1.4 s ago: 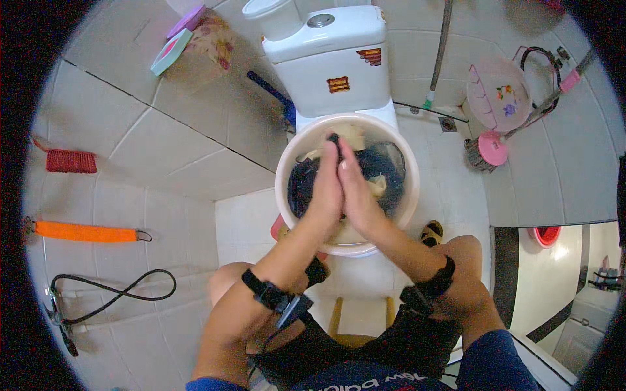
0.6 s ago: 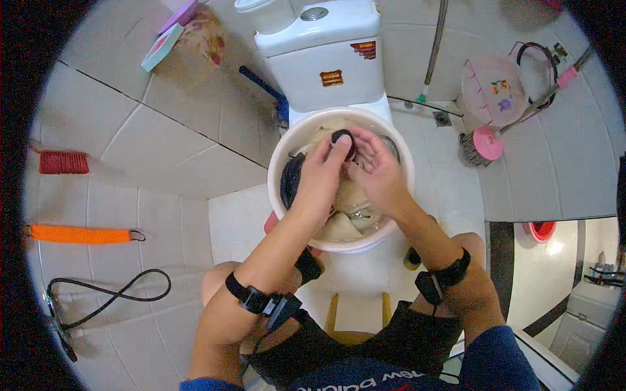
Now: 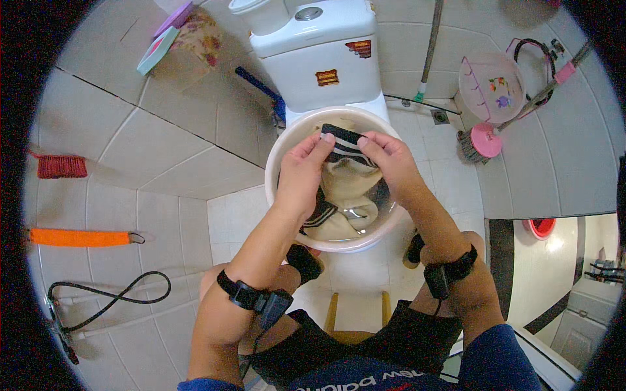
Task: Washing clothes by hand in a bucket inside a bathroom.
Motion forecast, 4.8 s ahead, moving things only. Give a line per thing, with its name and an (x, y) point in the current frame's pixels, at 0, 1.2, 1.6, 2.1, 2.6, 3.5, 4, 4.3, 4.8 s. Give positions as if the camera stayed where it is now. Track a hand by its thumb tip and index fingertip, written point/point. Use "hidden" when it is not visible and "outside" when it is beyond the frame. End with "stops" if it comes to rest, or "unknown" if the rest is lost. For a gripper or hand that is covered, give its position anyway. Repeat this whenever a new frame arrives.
navy and beige jacket with striped cuffs: (344, 184) (344, 186) (341, 187) (336, 185) (325, 181) (339, 190) (337, 191) (340, 186) (346, 186)
left hand: (331, 138)/(338, 137) (342, 145)/(337, 136) (337, 165)/(340, 136) (325, 131)/(333, 134) (328, 134)/(344, 126) (335, 147)/(342, 140) (351, 176)/(337, 158) (364, 183)/(360, 168) (339, 147)/(348, 142)
right hand: (358, 145)/(354, 143) (362, 153)/(358, 151) (366, 135)/(359, 139) (353, 132)/(340, 122) (347, 140)/(341, 119) (356, 128)/(354, 144) (355, 134)/(345, 133) (357, 160)/(353, 122) (372, 144)/(365, 139)

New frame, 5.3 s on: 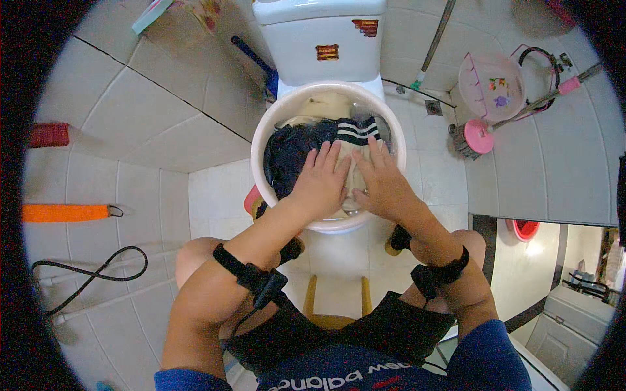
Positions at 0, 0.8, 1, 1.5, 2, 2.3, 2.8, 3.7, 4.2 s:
navy and beige jacket with striped cuffs: (331, 154) (337, 158) (332, 153) (326, 152) (322, 152) (325, 157) (329, 163) (315, 158) (322, 162)
left hand: (341, 186)/(348, 153) (351, 170)/(335, 116) (356, 166)/(338, 118) (354, 172)/(352, 157) (345, 176)/(345, 170) (339, 166)/(340, 137) (335, 143)/(319, 121) (244, 101)/(260, 96) (306, 124)/(311, 119)
right hand: (361, 187)/(361, 148) (363, 129)/(357, 125) (358, 115)/(344, 110) (330, 122)/(332, 103) (329, 128)/(327, 126) (359, 104)/(343, 98) (347, 147)/(349, 117) (348, 136)/(354, 102) (325, 154)/(320, 112)

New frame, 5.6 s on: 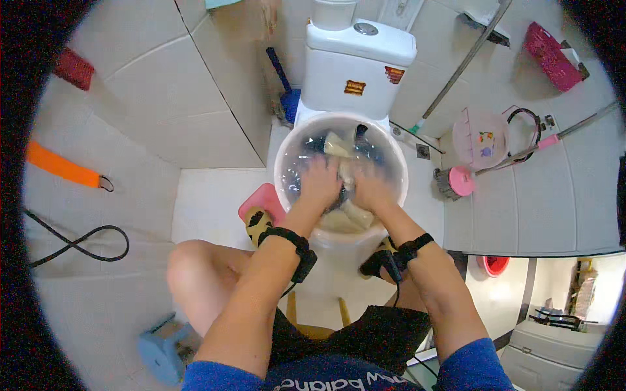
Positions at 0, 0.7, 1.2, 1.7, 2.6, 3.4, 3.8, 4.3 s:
left hand: (341, 180)/(334, 158) (334, 158)/(332, 155) (346, 151)/(338, 143) (330, 193)/(334, 162) (326, 197)/(329, 187) (325, 160)/(326, 158) (332, 155)/(330, 150) (325, 170)/(326, 149)
right hand: (356, 193)/(355, 163) (363, 175)/(358, 158) (359, 162)/(356, 146) (349, 212)/(346, 189) (344, 212)/(349, 180) (356, 157)/(360, 132) (345, 161)/(352, 125) (352, 161)/(353, 144)

